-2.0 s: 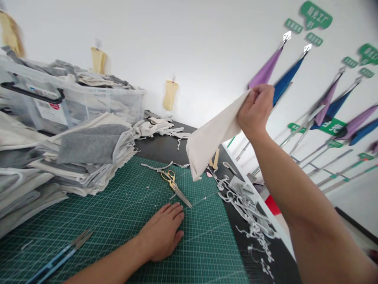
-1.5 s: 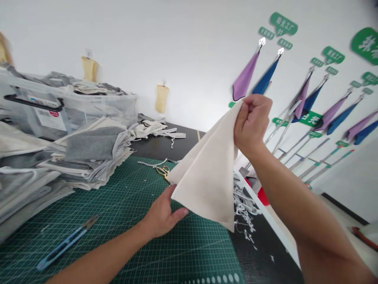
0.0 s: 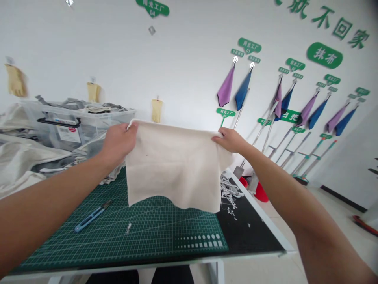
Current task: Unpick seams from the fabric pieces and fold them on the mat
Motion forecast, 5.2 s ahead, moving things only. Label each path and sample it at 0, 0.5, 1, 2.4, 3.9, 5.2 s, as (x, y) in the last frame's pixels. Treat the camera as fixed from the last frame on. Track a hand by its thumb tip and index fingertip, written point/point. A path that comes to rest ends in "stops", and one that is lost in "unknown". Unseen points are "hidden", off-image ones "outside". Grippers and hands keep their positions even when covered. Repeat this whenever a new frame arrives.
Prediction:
cream fabric piece: (174, 164) (166, 166) (174, 223) (173, 221) stops
right hand: (214, 137)/(220, 137) (215, 172)/(218, 172) (213, 249)/(215, 240) (230, 262)/(228, 258) unknown

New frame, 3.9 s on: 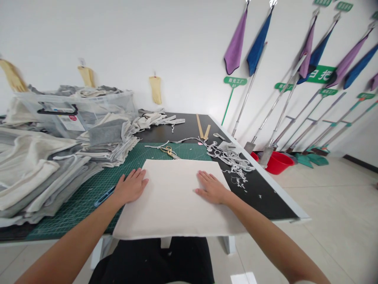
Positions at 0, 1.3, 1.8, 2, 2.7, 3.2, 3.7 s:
left hand: (146, 180)/(145, 172) (149, 164)/(148, 159) (174, 190)/(176, 177) (158, 175)/(156, 165) (146, 174)/(149, 165) (151, 168)/(152, 165) (145, 166)/(145, 158)

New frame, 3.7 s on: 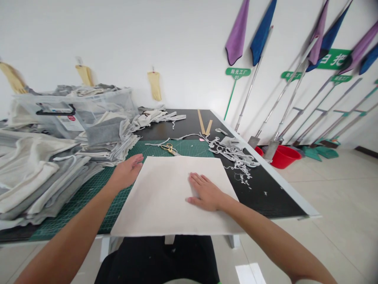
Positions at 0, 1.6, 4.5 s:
cream fabric piece: (176, 194) (185, 187) (172, 178)
left hand: (145, 164)/(145, 156) (124, 210)/(132, 210) unknown
right hand: (189, 200)/(189, 177) (248, 213)/(235, 204) (220, 150)/(220, 160)

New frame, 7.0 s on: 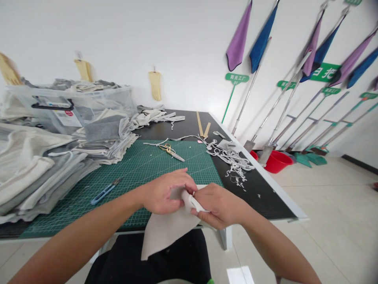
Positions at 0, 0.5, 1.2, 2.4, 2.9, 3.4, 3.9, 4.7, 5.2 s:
cream fabric piece: (174, 219) (185, 222) (193, 220) (191, 188) (201, 182) (182, 181) (187, 150) (185, 185) (181, 200)
left hand: (182, 206)/(197, 196) (177, 213)/(189, 219) (158, 233)/(156, 230) (159, 160)/(155, 157) (170, 177)/(171, 181) (164, 161)/(161, 161) (167, 120)/(159, 118) (157, 211)/(157, 208) (153, 261)/(158, 250)
right hand: (194, 214)/(203, 215) (202, 218)/(205, 221) (211, 216)/(215, 220) (236, 177)/(235, 181) (230, 144)/(237, 153) (219, 151)/(224, 157) (223, 129)/(225, 137) (218, 201)/(215, 202) (212, 235)/(211, 234)

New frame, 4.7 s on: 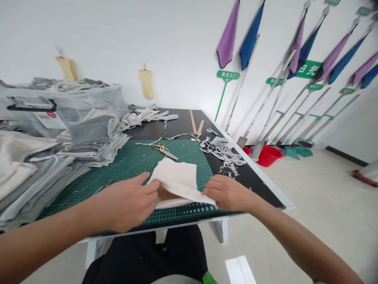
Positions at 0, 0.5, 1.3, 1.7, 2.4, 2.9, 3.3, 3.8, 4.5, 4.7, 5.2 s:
cream fabric piece: (177, 183) (174, 198) (171, 188) (167, 177) (170, 178) (169, 177) (169, 177) (168, 176) (171, 171) (170, 172) (154, 179)
left hand: (149, 211)/(149, 207) (146, 260)/(152, 249) (148, 192)/(145, 196) (154, 161)/(156, 159) (157, 159)/(156, 165) (154, 157)/(150, 155) (154, 163)/(146, 167) (159, 171)/(156, 166) (155, 183)/(162, 177) (153, 170)/(157, 167) (156, 168)/(156, 170)
right hand: (209, 196)/(206, 197) (205, 230)/(204, 229) (196, 185)/(199, 192) (186, 162)/(191, 170) (192, 163)/(194, 173) (188, 160)/(193, 166) (193, 165)/(194, 169) (177, 202)/(178, 182) (187, 177)/(184, 173) (185, 178)/(184, 173) (171, 185)/(171, 176)

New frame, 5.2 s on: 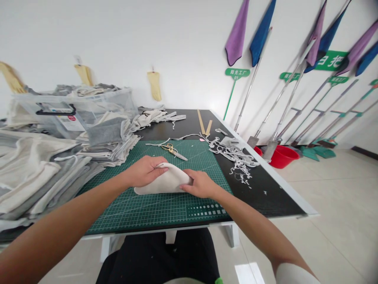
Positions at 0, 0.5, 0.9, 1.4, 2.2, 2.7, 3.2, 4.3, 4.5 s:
cream fabric piece: (165, 180) (170, 183) (157, 182) (131, 189) (123, 193) (102, 187) (7, 130) (43, 178) (46, 180)
left hand: (167, 169)/(167, 171) (161, 188)/(166, 170) (142, 177)/(151, 172) (121, 165)/(121, 173) (113, 170)/(106, 176) (93, 164)/(97, 170) outside outside/(22, 191) outside/(17, 188)
right hand: (181, 186)/(181, 177) (177, 175)/(173, 178) (169, 177)/(169, 179) (160, 179)/(163, 182) (157, 183)/(158, 185) (156, 179)/(157, 175) (157, 180)/(158, 183) (155, 186)/(155, 189) (154, 188)/(155, 190)

